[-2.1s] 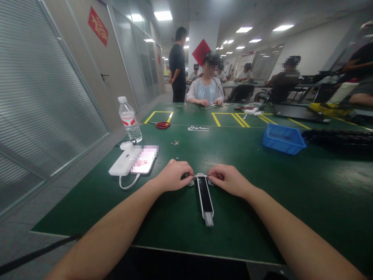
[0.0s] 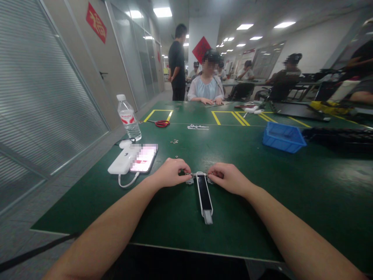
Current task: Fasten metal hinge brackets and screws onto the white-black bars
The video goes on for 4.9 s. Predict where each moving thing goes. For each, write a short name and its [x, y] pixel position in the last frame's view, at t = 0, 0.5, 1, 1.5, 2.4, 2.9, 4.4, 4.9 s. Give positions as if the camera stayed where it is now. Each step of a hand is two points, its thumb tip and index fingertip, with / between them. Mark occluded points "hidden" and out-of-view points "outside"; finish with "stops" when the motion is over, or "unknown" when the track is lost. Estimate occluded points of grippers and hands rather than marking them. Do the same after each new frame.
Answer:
left hand: [190, 177]/[189, 176] [191, 176]/[190, 175] [192, 178]/[190, 176] [185, 170]/[190, 176] [183, 170]/[191, 173] [182, 170]/[192, 172] [196, 170]/[200, 166] [201, 174]/[204, 168]
right hand: [211, 177]/[209, 178] [211, 177]/[209, 179] [211, 177]/[209, 178] [211, 177]/[209, 178] [211, 177]/[209, 178] [211, 177]/[209, 178] [210, 173]/[205, 170] [205, 173]/[200, 171]

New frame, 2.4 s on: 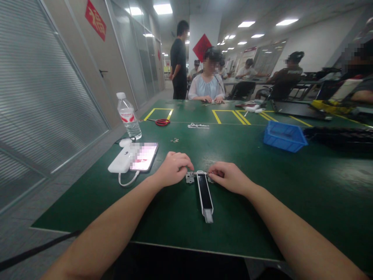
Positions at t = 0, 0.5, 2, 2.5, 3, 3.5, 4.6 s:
left hand: [183, 169]/[192, 172] [183, 169]/[192, 171] [196, 169]/[200, 165] [202, 173]/[205, 167] [201, 173]/[204, 165] [197, 175]/[198, 174] [193, 175]/[196, 175]
right hand: [211, 176]/[209, 177] [211, 176]/[209, 177] [211, 172]/[206, 169] [205, 172]/[201, 170] [205, 174]/[201, 173] [212, 171]/[211, 171] [213, 176]/[210, 175]

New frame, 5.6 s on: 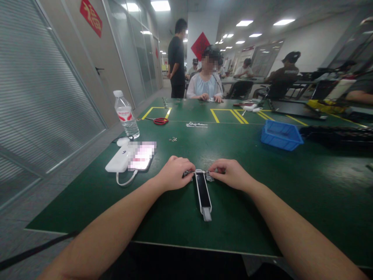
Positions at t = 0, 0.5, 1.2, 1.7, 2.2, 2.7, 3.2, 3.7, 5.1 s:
right hand: [211, 174]/[209, 175] [211, 175]/[209, 174] [211, 175]/[208, 175] [210, 173]/[206, 169] [209, 173]/[206, 169] [211, 173]/[205, 169] [211, 173]/[205, 169] [211, 172]/[206, 167] [207, 166]/[205, 164]

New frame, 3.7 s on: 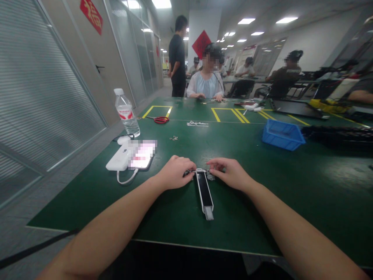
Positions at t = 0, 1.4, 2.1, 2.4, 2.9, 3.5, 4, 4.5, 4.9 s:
white-black bar with metal hinge brackets: [204, 191] [205, 191] [204, 191] [205, 191] [206, 191] [206, 191] [207, 190] [206, 190] [204, 183]
left hand: [193, 173]/[195, 173] [193, 174]/[195, 173] [193, 174]/[195, 173] [193, 174]/[194, 173] [193, 174]/[195, 173] [193, 174]/[195, 174] [191, 174]/[194, 173] [191, 172]/[195, 174] [191, 163]/[197, 161]
right hand: [211, 171]/[206, 166] [207, 165]/[205, 164] [207, 165]/[205, 166] [206, 170]/[206, 172] [207, 167]/[207, 170] [207, 167]/[209, 172] [208, 171]/[208, 172] [209, 170]/[208, 173] [213, 163]/[212, 165]

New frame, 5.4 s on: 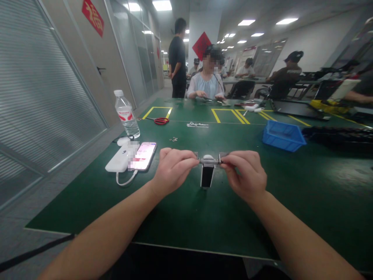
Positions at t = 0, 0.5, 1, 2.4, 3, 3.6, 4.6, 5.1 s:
white-black bar with metal hinge brackets: [207, 174] [206, 176] [207, 176] [207, 170] [205, 175] [202, 186] [221, 185] [296, 193]
left hand: [191, 163]/[197, 163] [190, 163]/[196, 166] [192, 163]/[197, 164] [194, 163]/[196, 146] [192, 158]/[190, 140] [191, 167]/[195, 164] [184, 173]/[192, 154] [185, 173]/[194, 157]
right hand: [223, 164]/[221, 162] [222, 164]/[219, 162] [222, 163]/[219, 161] [222, 156]/[221, 154] [220, 160]/[218, 157] [212, 168]/[209, 167] [215, 175]/[207, 164] unknown

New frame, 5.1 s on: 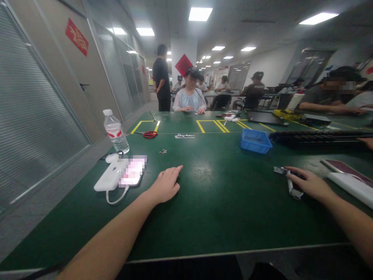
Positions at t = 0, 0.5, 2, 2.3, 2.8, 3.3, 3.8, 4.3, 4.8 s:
white-black bar with metal hinge brackets: [270, 190] [329, 189] [328, 188] [330, 188] [331, 190] [331, 189] [331, 189] [331, 189] [318, 183]
left hand: [176, 184]/[183, 168] [176, 183]/[183, 169] [177, 183]/[183, 171] [176, 183]/[183, 172] [177, 183]/[183, 173] stops

